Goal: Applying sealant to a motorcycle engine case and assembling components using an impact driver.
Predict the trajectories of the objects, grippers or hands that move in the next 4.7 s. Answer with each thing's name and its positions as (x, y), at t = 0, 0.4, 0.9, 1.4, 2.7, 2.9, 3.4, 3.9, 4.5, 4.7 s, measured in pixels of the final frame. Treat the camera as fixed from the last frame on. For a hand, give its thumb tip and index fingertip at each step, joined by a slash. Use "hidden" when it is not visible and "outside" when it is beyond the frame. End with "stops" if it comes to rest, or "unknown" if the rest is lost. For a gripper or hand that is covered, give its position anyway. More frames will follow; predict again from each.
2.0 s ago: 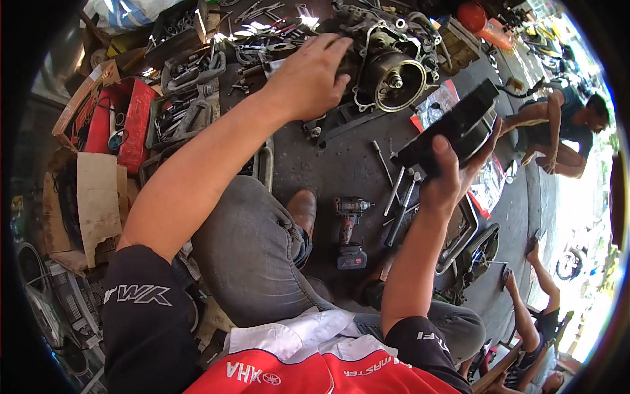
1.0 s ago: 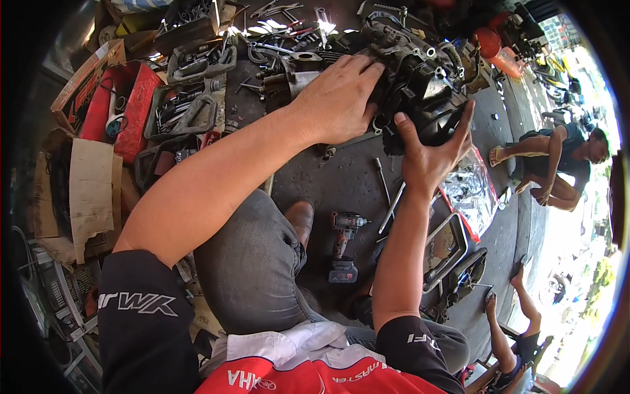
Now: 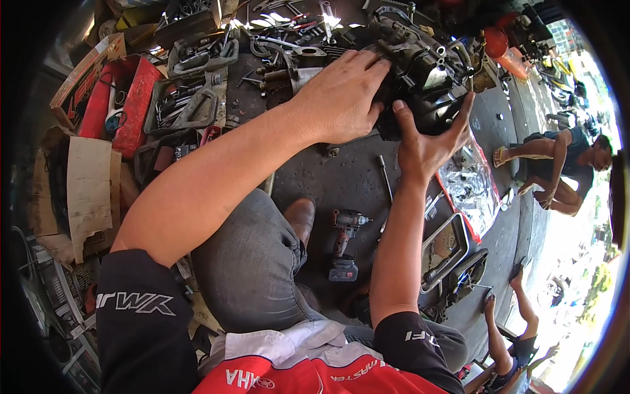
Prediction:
black Honda engine side cover: (425, 95) (425, 92) (431, 91) (430, 92) (427, 114) stops
dirty grey rag: hidden hidden hidden hidden hidden hidden hidden hidden (185, 221) (181, 234)
left hand: (376, 103)/(385, 59) (387, 105)/(381, 50) (412, 97)/(370, 37) (425, 95)/(366, 36) (428, 85)/(381, 46) (420, 87)/(373, 49) (427, 71)/(362, 33) (400, 92)/(405, 54) (198, 241)/(174, 205) (176, 237)/(167, 231)
right hand: (397, 104)/(475, 97) (397, 105)/(475, 96) (400, 100)/(474, 96) (400, 104)/(472, 95) (519, 150)/(518, 124) (509, 124)/(511, 107) (394, 206)/(416, 195) (373, 237)/(379, 235) (397, 240)/(399, 238) (405, 224)/(407, 219)

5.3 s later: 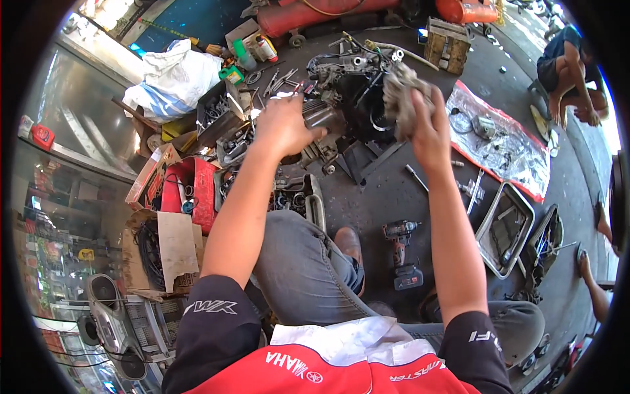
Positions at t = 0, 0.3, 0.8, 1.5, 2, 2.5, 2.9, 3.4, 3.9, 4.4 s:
dirty grey rag: (401, 97) (376, 59) (345, 78) (338, 78) (398, 88) (399, 82) (407, 99) (362, 151) (356, 142) (314, 173)
left hand: (318, 132)/(300, 106) (320, 139)/(306, 110) (322, 141)/(311, 110) (320, 141)/(307, 110) (320, 141)/(305, 109) (317, 143)/(301, 111) (317, 142)/(299, 112) (319, 141)/(300, 110) (307, 137)/(294, 114) (310, 183)/(329, 151)
right hand: (421, 94)/(416, 85) (361, 81)/(368, 69) (341, 81)/(352, 61) (348, 111)/(342, 102) (401, 99)/(406, 88) (391, 91)/(398, 78) (396, 111)/(406, 97) (361, 147)/(383, 143) (370, 152)/(380, 140) (340, 180)/(329, 157)

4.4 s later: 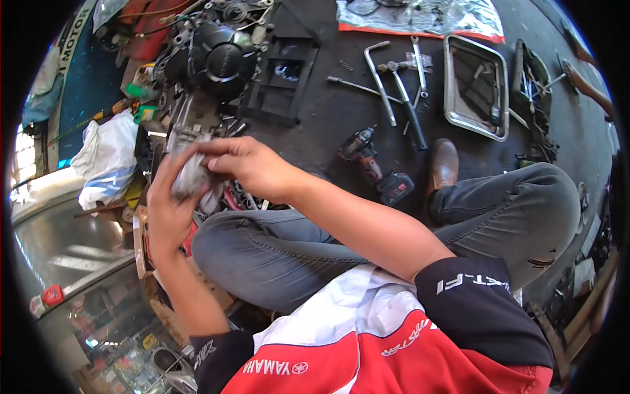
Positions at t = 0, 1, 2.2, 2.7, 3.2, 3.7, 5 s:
single steel bolt: hidden hidden hidden hidden (246, 97) (231, 92) hidden
left hand: (201, 183)/(192, 146) (217, 175)/(180, 133) (274, 123)/(260, 93) (252, 185)/(229, 135) (211, 218)/(180, 183) (201, 231)/(173, 194) (232, 170)/(208, 148)
right hand: (216, 164)/(200, 149) (420, 104)/(421, 101) (462, 24)/(459, 24) (320, 63)/(315, 57) (252, 104)/(255, 89) (237, 96)/(241, 89) (428, 40)/(430, 41)

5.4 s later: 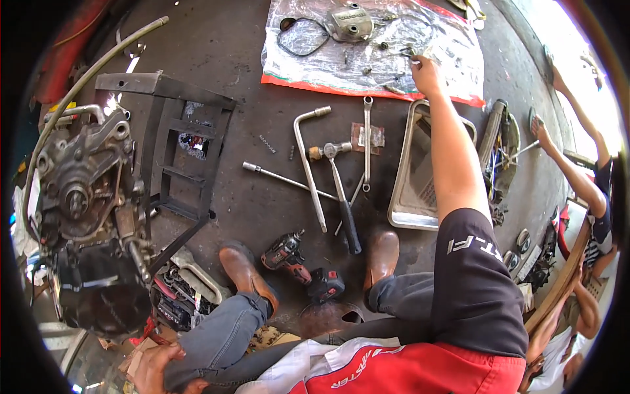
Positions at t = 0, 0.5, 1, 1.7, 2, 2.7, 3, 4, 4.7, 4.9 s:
handful of steel bolts: (406, 52) (406, 50) (383, 23) (406, 54) (414, 60) (399, 74) (407, 47) hidden (236, 182) (201, 344)
left hand: (199, 378)/(173, 346) (193, 363)/(162, 324) (191, 360)/(165, 320) (200, 368)/(169, 327) (190, 364)/(169, 330) (181, 363)/(166, 332) (182, 359)/(167, 328) (180, 365)/(166, 334) outside/(187, 369) (205, 389)/(190, 354)
right hand: (416, 67)/(415, 59) (413, 51)/(412, 43) (385, 26)/(386, 22) (406, 56)/(410, 52) (411, 61)/(416, 58) (401, 78)/(404, 72) (402, 51)/(408, 48) (338, 59)/(348, 54) (235, 187)/(241, 180) (207, 325)/(208, 303)

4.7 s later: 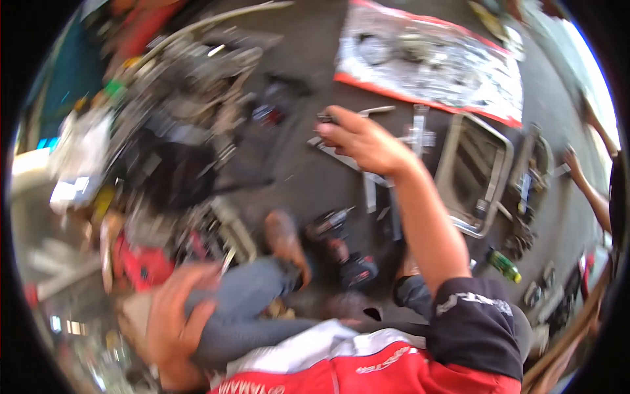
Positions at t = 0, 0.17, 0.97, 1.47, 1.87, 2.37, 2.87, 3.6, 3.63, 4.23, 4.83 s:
handful of steel bolts: (326, 119) (282, 182) (271, 222) (270, 219) hidden hidden hidden (248, 233) (247, 233) (239, 234) (241, 236)
left hand: (218, 305)/(213, 268) (227, 281)/(234, 238) (249, 213)/(258, 209) (251, 210)/(260, 205) (241, 210)/(251, 202) (233, 216)/(256, 217) (243, 204)/(262, 204) (219, 216)/(233, 196) (219, 217)/(233, 197) (212, 221)/(228, 201) (221, 227)/(232, 204)
right hand: (322, 127)/(323, 129) (276, 197)/(281, 187) (256, 218)/(261, 206) (230, 176)/(239, 179) (232, 175)/(254, 177) (217, 213)/(217, 194) (155, 184)/(142, 177) (230, 229)/(231, 214) (229, 231)/(232, 214) (188, 204)/(192, 189) (129, 146)/(132, 128)

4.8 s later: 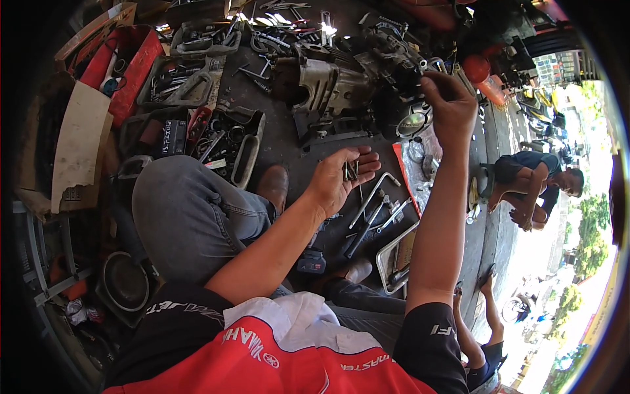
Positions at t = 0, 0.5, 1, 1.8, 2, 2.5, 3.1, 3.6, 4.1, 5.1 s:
handful of steel bolts: (350, 170) (355, 171) (356, 176) (348, 189) (351, 184) (356, 189) (354, 193) (361, 198) (344, 181) (350, 193)
left hand: (354, 154)/(369, 151) (358, 154)/(373, 142) (363, 165)/(373, 154) (355, 182)/(363, 175) (357, 171)/(369, 168) (350, 163)/(373, 169) (356, 177)/(364, 184) (363, 184)/(371, 186) (348, 162)/(357, 162) (355, 182)/(364, 175)
right hand: (423, 80)/(425, 75) (383, 152)/(383, 140) (379, 174)/(378, 162) (436, 92)/(437, 84) (432, 90)/(435, 86) (370, 186)/(372, 177) (431, 115)/(431, 111) (426, 104)/(421, 109) (372, 190)/(373, 181) (408, 125)/(403, 123)

